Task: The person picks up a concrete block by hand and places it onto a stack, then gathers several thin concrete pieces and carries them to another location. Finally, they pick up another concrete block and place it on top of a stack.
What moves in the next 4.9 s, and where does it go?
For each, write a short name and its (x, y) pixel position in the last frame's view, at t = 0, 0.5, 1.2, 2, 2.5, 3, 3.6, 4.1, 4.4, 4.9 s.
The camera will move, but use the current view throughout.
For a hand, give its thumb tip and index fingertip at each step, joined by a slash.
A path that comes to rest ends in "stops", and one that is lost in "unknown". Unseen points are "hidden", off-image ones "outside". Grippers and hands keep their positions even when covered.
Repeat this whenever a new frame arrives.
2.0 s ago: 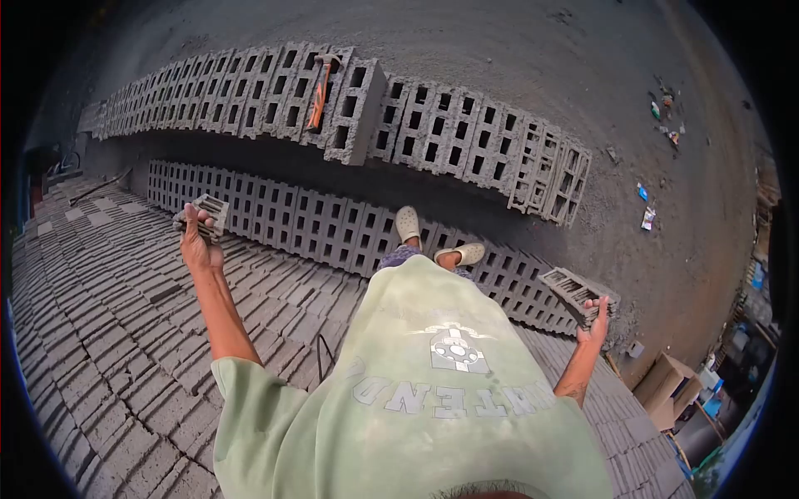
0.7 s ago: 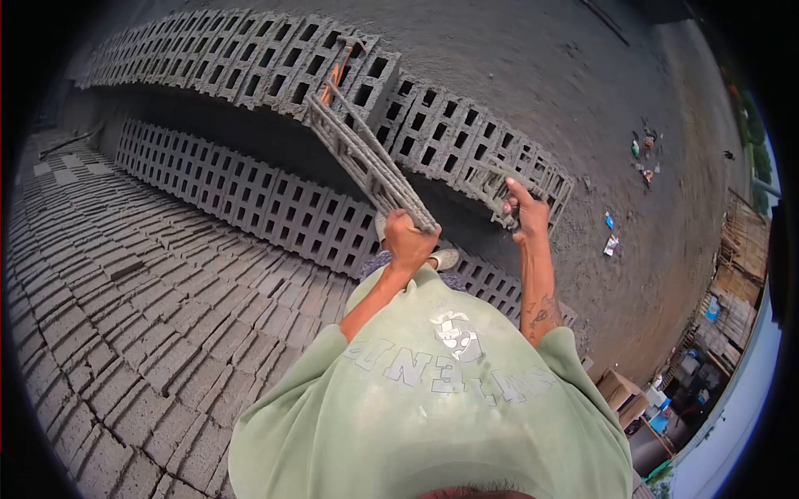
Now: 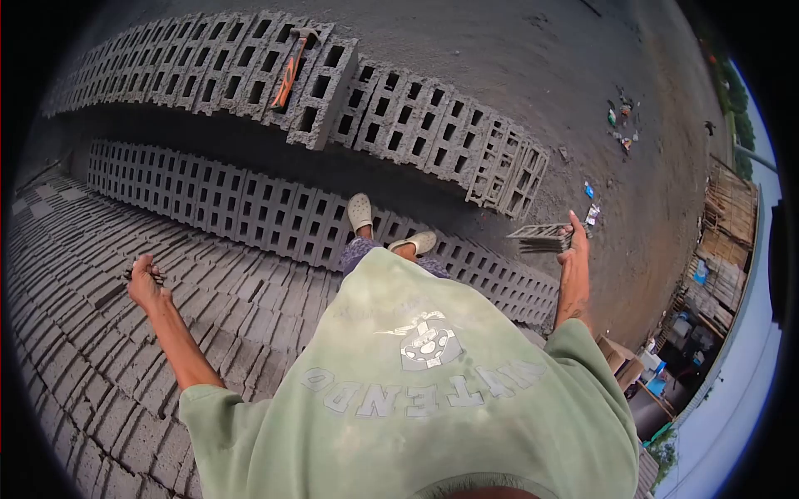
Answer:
bundle of thin grey ladder-shaped plates: (543, 237) (463, 177) (474, 175) (546, 217) (508, 200) (487, 248) (490, 245) (280, 238) (211, 239) (131, 261)
bundle of thin grey ladder-shaped plates: (145, 276) (331, 199) (267, 165) (157, 238) (376, 174) (465, 217) hidden hidden hidden hidden
left hand: (151, 252)/(149, 259) (339, 238)/(331, 242) (344, 221)/(334, 226) (209, 224)/(205, 233) (397, 226)/(388, 226) (472, 231)/(464, 225) (477, 244)/(467, 208) (252, 209)/(251, 192) (214, 221)/(223, 213) (177, 233)/(182, 225)
right hand: (566, 209)/(569, 219) (492, 188)/(503, 194) (486, 160)/(488, 165) (548, 199)/(549, 206) (515, 206)/(511, 199) (488, 246)/(477, 233) (498, 265)/(480, 238) (258, 245)/(263, 230) (125, 313)/(130, 294) (54, 327)/(64, 327)

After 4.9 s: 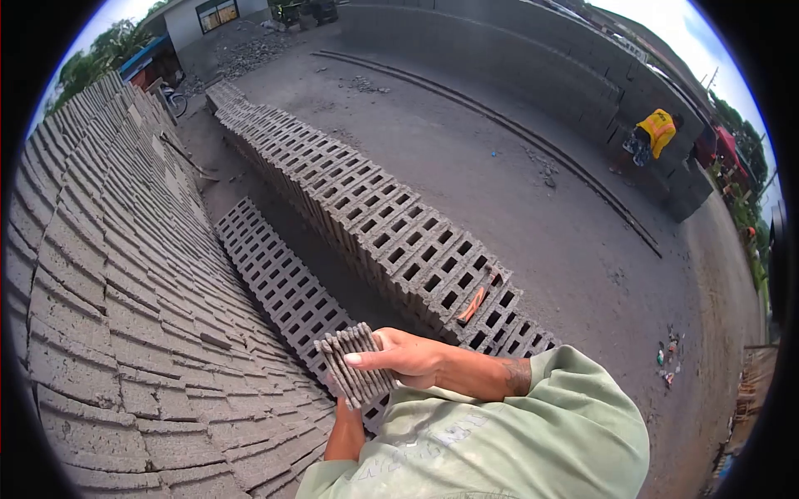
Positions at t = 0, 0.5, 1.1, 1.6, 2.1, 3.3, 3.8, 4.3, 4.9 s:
bundle of thin grey ladder-shaped plates: (356, 364) (295, 282) (239, 194) (208, 154) (197, 111) (197, 100) (190, 92) (185, 96) (185, 87)
left hand: (355, 365)/(361, 363) (305, 300)/(306, 296) (256, 220)/(257, 216) (215, 190)/(223, 190) (201, 131)/(208, 130) (195, 116)/(199, 115) (187, 105)/(190, 104) (177, 108)/(178, 108) (177, 92)/(177, 93)
right hand: (352, 360)/(339, 367) (252, 237)/(250, 248) (193, 151)/(198, 157) (183, 123)/(186, 127) (183, 93)/(185, 96) (193, 86)/(194, 88) stops

